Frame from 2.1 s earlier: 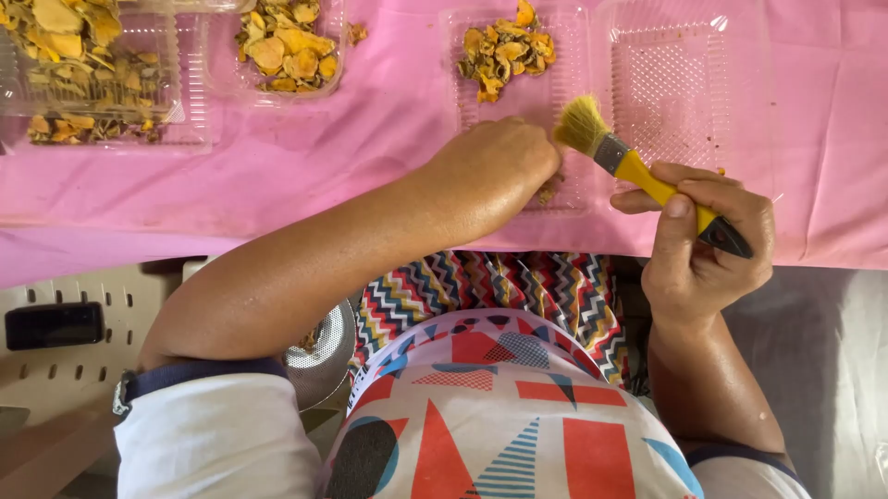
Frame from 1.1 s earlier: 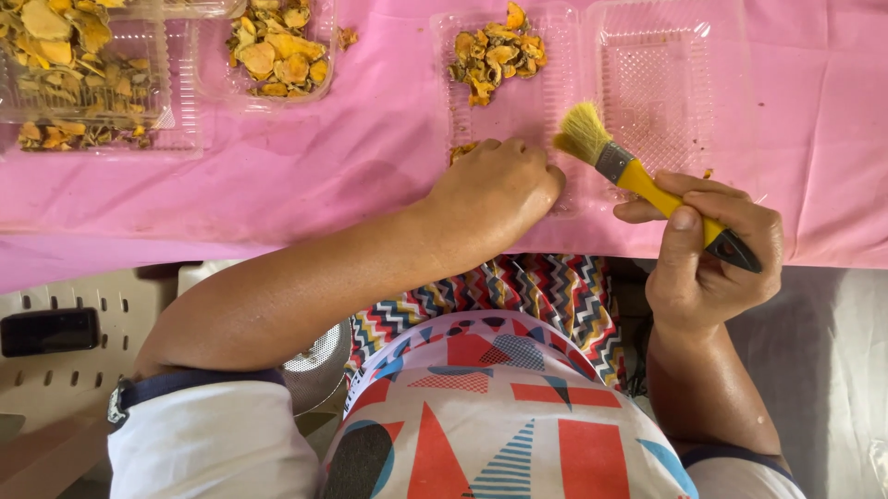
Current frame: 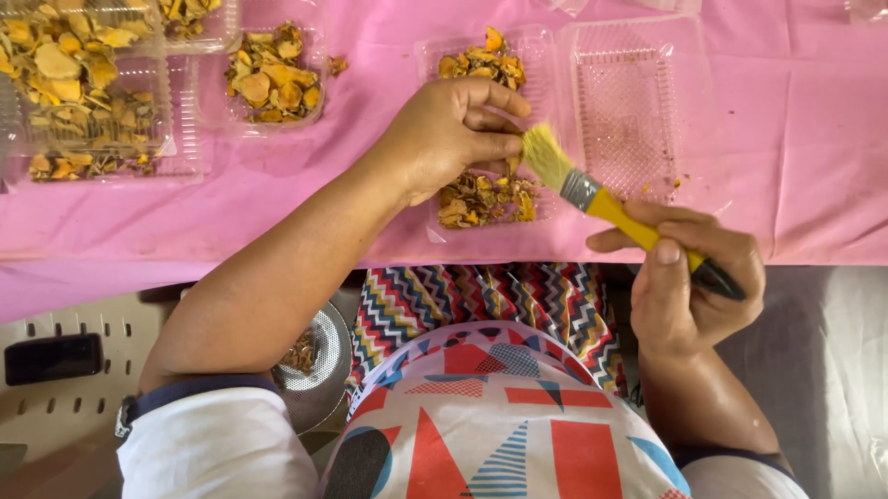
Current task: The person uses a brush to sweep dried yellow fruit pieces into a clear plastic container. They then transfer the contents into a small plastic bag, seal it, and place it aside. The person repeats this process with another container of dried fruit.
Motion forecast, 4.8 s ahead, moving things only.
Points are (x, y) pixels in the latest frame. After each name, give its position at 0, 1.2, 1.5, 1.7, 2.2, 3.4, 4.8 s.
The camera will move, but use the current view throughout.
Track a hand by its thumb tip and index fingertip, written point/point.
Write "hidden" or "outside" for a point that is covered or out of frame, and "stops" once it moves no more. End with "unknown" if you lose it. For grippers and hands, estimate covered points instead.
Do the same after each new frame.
yellow paintbrush: (619, 215) (626, 214) (627, 212) (649, 189) (663, 199) (652, 199) (607, 177)
pinch of dried yellow fruit pieces: (515, 159) (506, 144) (513, 131) (514, 148) (511, 141) hidden hidden
left hand: (518, 148)/(529, 118) (502, 142)/(505, 75) (507, 141)/(508, 76) (516, 154)/(511, 62) (511, 142)/(483, 48) (452, 72)/(463, 82) (519, 221)/(515, 222)
right hand: (668, 242)/(669, 229) (689, 215)/(681, 208) (688, 218)/(678, 212) (721, 203)/(719, 198) (748, 231)/(752, 218) (706, 211)/(705, 200) (639, 189)/(646, 182)

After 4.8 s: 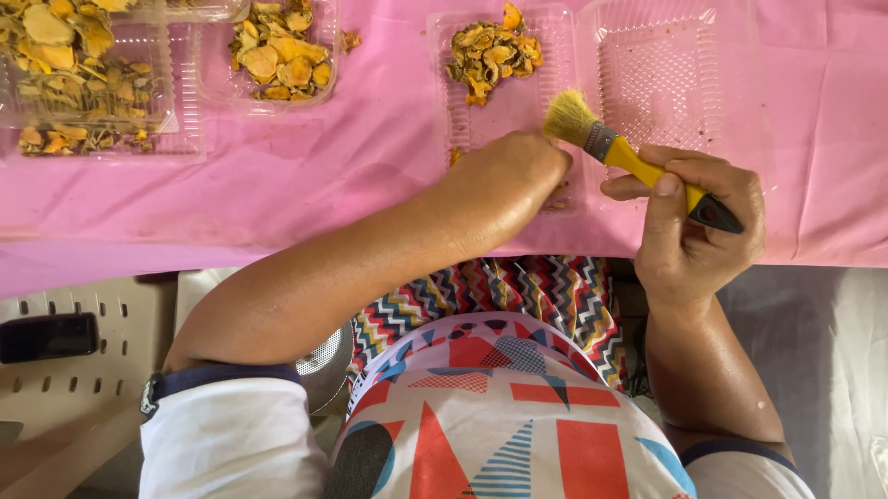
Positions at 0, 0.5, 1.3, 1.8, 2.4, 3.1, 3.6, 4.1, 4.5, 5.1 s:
yellow paintbrush: (634, 164) (648, 222) (673, 203) (657, 180) (698, 200) (707, 210) (701, 207) (644, 198) stops
pinch of dried yellow fruit pieces: hidden (532, 149) (525, 145) (528, 125) (515, 20) hidden hidden hidden hidden hidden
left hand: (532, 208)/(530, 208) (534, 165)/(542, 138) (526, 160)/(533, 137) (533, 139)/(543, 113) (513, 35)/(526, 14) (486, 38)/(513, 49) (502, 125)/(470, 172) (447, 197)/(481, 212) (466, 192)/(480, 200) (476, 189)/(489, 200)
right hand: (669, 176)/(676, 170) (695, 231)/(691, 222) (734, 217)/(728, 204) (719, 197)/(712, 187) (774, 218)/(764, 208) (773, 228)/(772, 216) (767, 223)/(764, 213) (688, 213)/(690, 207) (683, 219)/(687, 212) (690, 216)/(694, 212)

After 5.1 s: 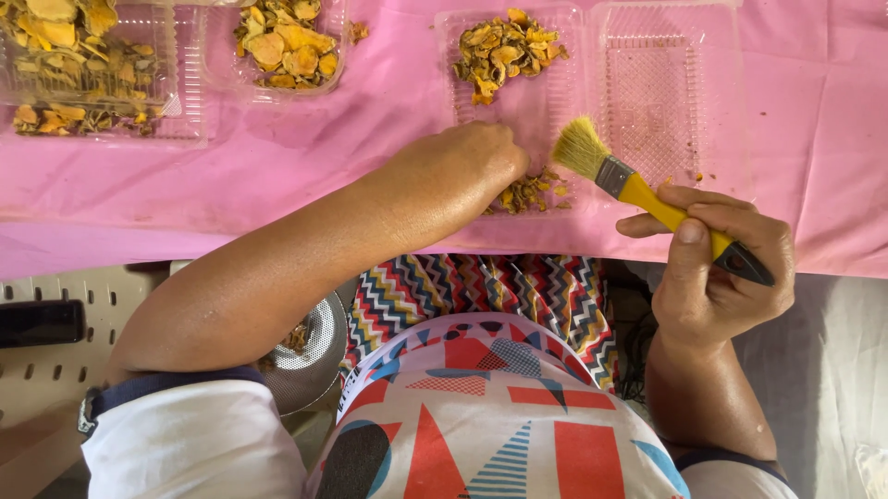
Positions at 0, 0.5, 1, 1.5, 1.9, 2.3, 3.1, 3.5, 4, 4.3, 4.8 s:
yellow paintbrush: (649, 201) (690, 210) (649, 201) (663, 209) (671, 204) (672, 209) (668, 184) (659, 184) (641, 203) (677, 177) (706, 197)
pinch of dried yellow fruit pieces: hidden (532, 150) (522, 133) (524, 132) (519, 108) outside hidden hidden hidden hidden hidden
dried yellow fruit slice: hidden hidden hidden hidden hidden (529, 166) (529, 166) (532, 153) (536, 139) (538, 141) (537, 35)
left hand: (479, 186)/(492, 197) (525, 163)/(534, 153) (533, 154)/(541, 145) (519, 149)/(518, 131) (514, 122)/(517, 107) outside (515, 114)/(521, 110) (496, 176)/(494, 195) (525, 143)/(535, 134) (523, 145)/(531, 132) (519, 26)/(532, 27)
right hand: (694, 218)/(698, 214) (760, 231)/(757, 217) (707, 220)/(700, 205) (728, 213)/(712, 209) (742, 221)/(730, 209) (741, 223)/(730, 210) (717, 196)/(720, 187) (704, 200)/(709, 192) (687, 233)/(694, 221) (728, 204)/(727, 187) (785, 202)/(774, 201)

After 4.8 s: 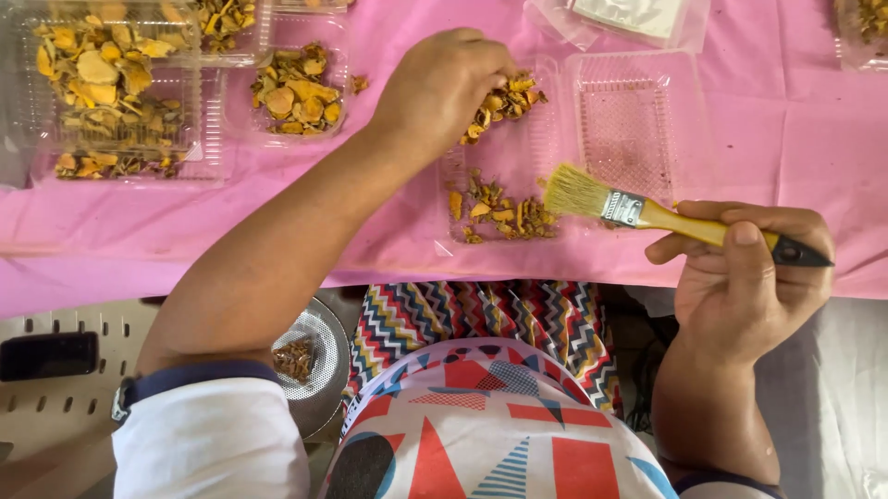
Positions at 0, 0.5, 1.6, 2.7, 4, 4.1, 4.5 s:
yellow paintbrush: (674, 222) (689, 225) (632, 206) (628, 207) (657, 236) (656, 226) (650, 222)
left hand: (501, 75)/(514, 76) (510, 155)/(507, 155) (468, 223)/(476, 237) (515, 233)/(511, 246) (528, 168)/(533, 148) (533, 165)/(537, 146) (530, 174)/(530, 148)
right hand: (743, 225)/(736, 224) (755, 227)/(750, 225) (672, 216)/(672, 209) (666, 217)/(670, 209) (719, 255)/(718, 247) (720, 248)/(718, 240) (712, 234)/(708, 230)

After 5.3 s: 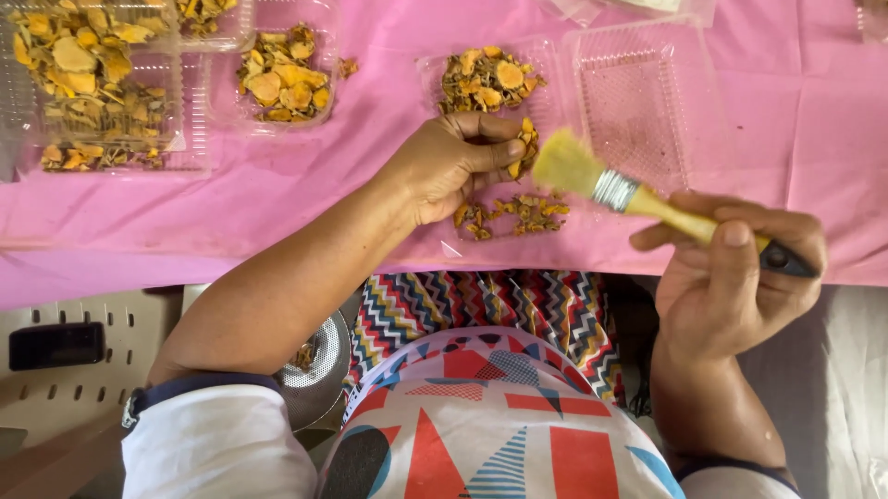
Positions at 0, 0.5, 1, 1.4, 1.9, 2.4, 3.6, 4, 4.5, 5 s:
yellow paintbrush: (662, 211) (675, 198) (695, 209) (675, 203) (621, 192) (622, 192) (617, 195) (632, 203) (620, 248) (664, 216)
pinch of dried yellow fruit pieces: (523, 148) (519, 121) hidden hidden hidden hidden hidden hidden hidden hidden
pinch of dried yellow fruit pieces: hidden hidden hidden hidden hidden hidden hidden (507, 199) (530, 155) (526, 166)
left hand: (518, 151)/(520, 128) (510, 129)/(514, 101) (476, 78)/(496, 92) (487, 86)/(500, 106) (482, 203)/(495, 209) (541, 218)/(539, 214) (471, 223)/(468, 235) (498, 207)/(502, 220) (522, 171)/(533, 152) (518, 167)/(527, 152)
right hand: (736, 224)/(728, 219) (746, 211)/(739, 208) (767, 222)/(754, 220) (741, 219)/(736, 211) (652, 202)/(662, 201) (652, 204)/(659, 201) (651, 206)/(656, 202) (672, 213)/(681, 209) (671, 266)/(674, 256) (731, 232)/(736, 223)

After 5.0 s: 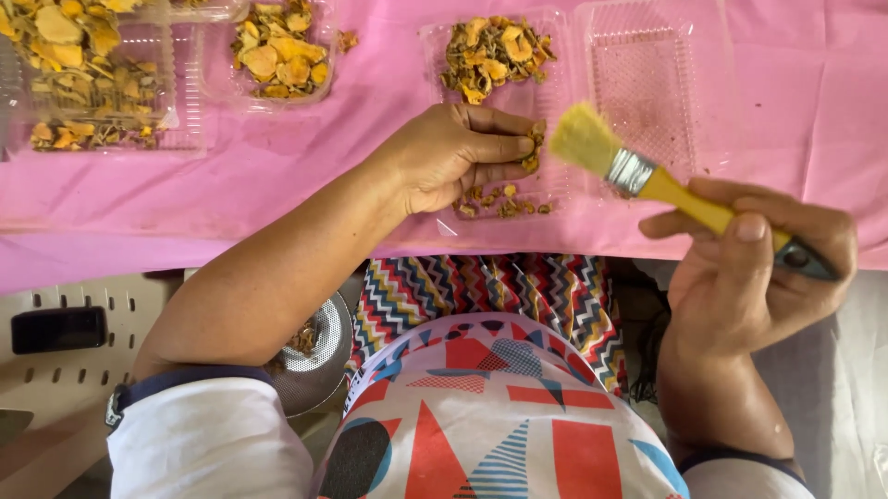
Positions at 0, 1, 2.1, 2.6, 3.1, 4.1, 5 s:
yellow paintbrush: (680, 198) (683, 212) (611, 195) (604, 191) (607, 187) (595, 167) (586, 168)
left hand: (525, 149)/(534, 133) (423, 65)/(453, 68) (452, 177)/(456, 183) (433, 225)/(461, 237) (459, 213)/(496, 189) (493, 207)/(495, 217) (508, 199)/(515, 215)
right hand: (751, 215)/(756, 206) (752, 226)/(749, 216) (646, 208)/(652, 203) (634, 205)/(641, 200) (636, 206)/(646, 200) (574, 222)/(581, 214) (564, 220)/(568, 221)

